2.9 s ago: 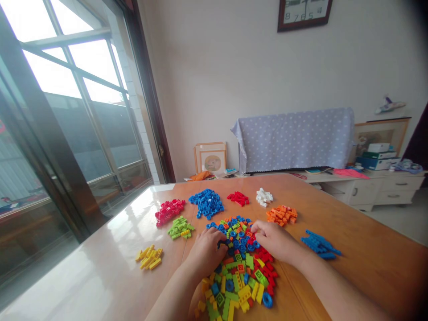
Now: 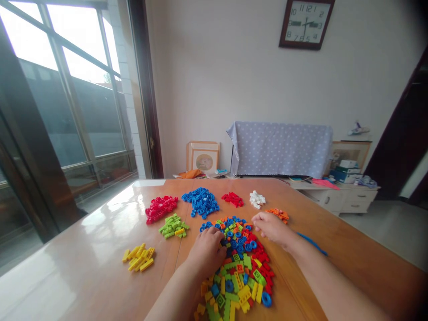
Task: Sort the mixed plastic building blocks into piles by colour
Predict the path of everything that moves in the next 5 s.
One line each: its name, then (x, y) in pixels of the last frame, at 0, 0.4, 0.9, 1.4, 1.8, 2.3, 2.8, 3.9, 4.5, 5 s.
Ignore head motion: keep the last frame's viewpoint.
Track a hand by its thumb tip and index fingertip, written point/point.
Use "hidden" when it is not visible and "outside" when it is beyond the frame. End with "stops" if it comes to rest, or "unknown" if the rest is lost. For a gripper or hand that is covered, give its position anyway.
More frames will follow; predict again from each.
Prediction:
small red block: hidden hidden hidden hidden (247, 239) (246, 241) (235, 234) (244, 208) (240, 203) hidden
left hand: (224, 250)/(226, 242) (220, 250)/(227, 244) (223, 250)/(230, 241) (237, 257)/(239, 239) (229, 252)/(232, 246) (230, 251)/(234, 244) (233, 238)/(236, 244) (218, 236)/(217, 230) (221, 238)/(218, 237) (221, 238)/(218, 240)
right hand: (254, 224)/(252, 225) (250, 252)/(248, 240) (242, 247)/(237, 239) (255, 229)/(252, 227) (253, 242)/(254, 243) (248, 243)/(251, 243) (238, 238)/(233, 235) (246, 211)/(245, 212) (239, 199)/(241, 199) (242, 202)/(241, 206)

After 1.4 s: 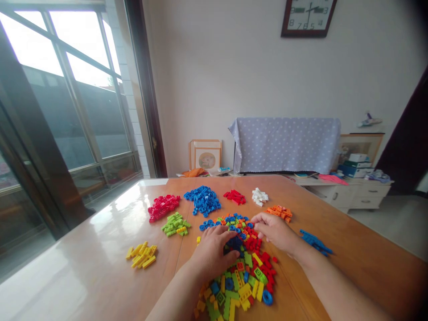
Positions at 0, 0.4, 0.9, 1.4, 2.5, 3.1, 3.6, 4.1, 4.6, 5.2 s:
small red block: hidden (248, 237) (247, 239) (234, 232) (245, 205) (242, 200) hidden hidden hidden hidden
left hand: (237, 255)/(239, 236) (229, 250)/(232, 243) (230, 249)/(234, 242) (233, 236)/(235, 242) (218, 234)/(217, 228) (221, 236)/(218, 235) (221, 236)/(218, 237) (238, 261)/(225, 230) (237, 259)/(230, 235) (222, 241)/(225, 239)
right hand: (256, 226)/(252, 225) (253, 239)/(255, 241) (249, 241)/(252, 241) (238, 236)/(233, 233) (246, 208)/(246, 210) (240, 196)/(242, 197) (243, 200)/(242, 203) (239, 229)/(236, 219) (236, 237)/(226, 227) (249, 227)/(245, 227)

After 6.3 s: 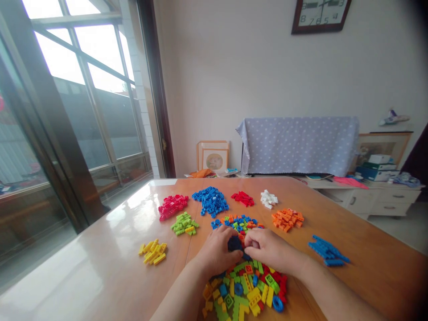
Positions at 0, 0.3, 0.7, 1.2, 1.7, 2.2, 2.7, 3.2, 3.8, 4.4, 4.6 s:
left hand: (238, 254)/(240, 240) (231, 249)/(239, 242) (228, 240)/(235, 238) (228, 236)/(235, 231) (228, 235)/(235, 231) (229, 237)/(235, 234) stops
right hand: (251, 250)/(251, 250) (253, 248)/(248, 249) (255, 247)/(253, 249) (265, 239)/(262, 240) (274, 254)/(279, 251) (271, 257)/(271, 252) (268, 244)/(266, 242) (274, 253)/(269, 248) stops

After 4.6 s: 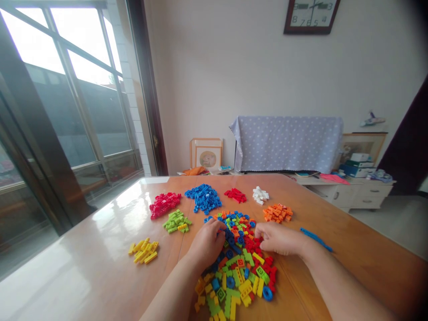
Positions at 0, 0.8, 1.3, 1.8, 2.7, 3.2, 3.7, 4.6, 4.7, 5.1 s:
small red block: hidden (240, 234) (233, 232) stops
left hand: (222, 234)/(227, 231) (235, 237)/(237, 232) (236, 233)/(230, 229) (234, 229)/(227, 227) stops
right hand: (266, 248)/(260, 242) (246, 239)/(244, 238) (238, 238)/(236, 236) (237, 235)/(236, 235) (238, 231)/(238, 235) (236, 229)/(236, 235) (236, 227)/(237, 236) (233, 235)/(230, 231) (233, 234)/(231, 232) (236, 234)/(234, 234)

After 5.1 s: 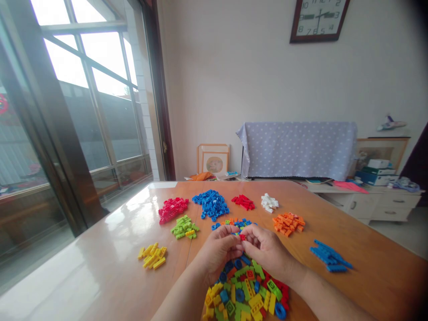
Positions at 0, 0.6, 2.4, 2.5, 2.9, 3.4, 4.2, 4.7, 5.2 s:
small red block: hidden (239, 235) (220, 225) (220, 226) (228, 228) hidden hidden hidden hidden
left hand: (242, 239)/(238, 233) (241, 235)/(239, 237) (220, 221)/(219, 226) (221, 221)/(220, 227) (231, 226)/(228, 229) (218, 218)/(215, 221) (205, 215)/(203, 218) (206, 222)/(203, 220) (210, 222)/(208, 221)
right hand: (245, 242)/(243, 242) (246, 242)/(243, 241) (237, 213)/(235, 214) (234, 218)/(233, 220) (232, 232)/(230, 235) unknown

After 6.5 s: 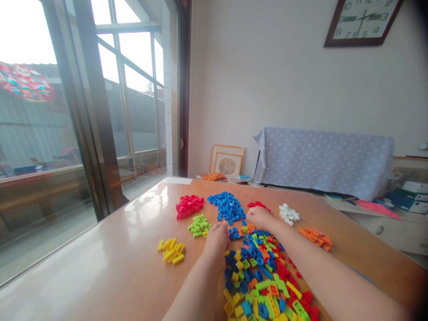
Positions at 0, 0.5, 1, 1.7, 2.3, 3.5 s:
small blue block: hidden (236, 233) (238, 233) (239, 218) hidden hidden
right hand: (251, 220)/(252, 224) (246, 220)/(246, 224) (242, 236)/(241, 235) (241, 214)/(243, 217) (248, 218)/(247, 221) (243, 233)/(241, 232)

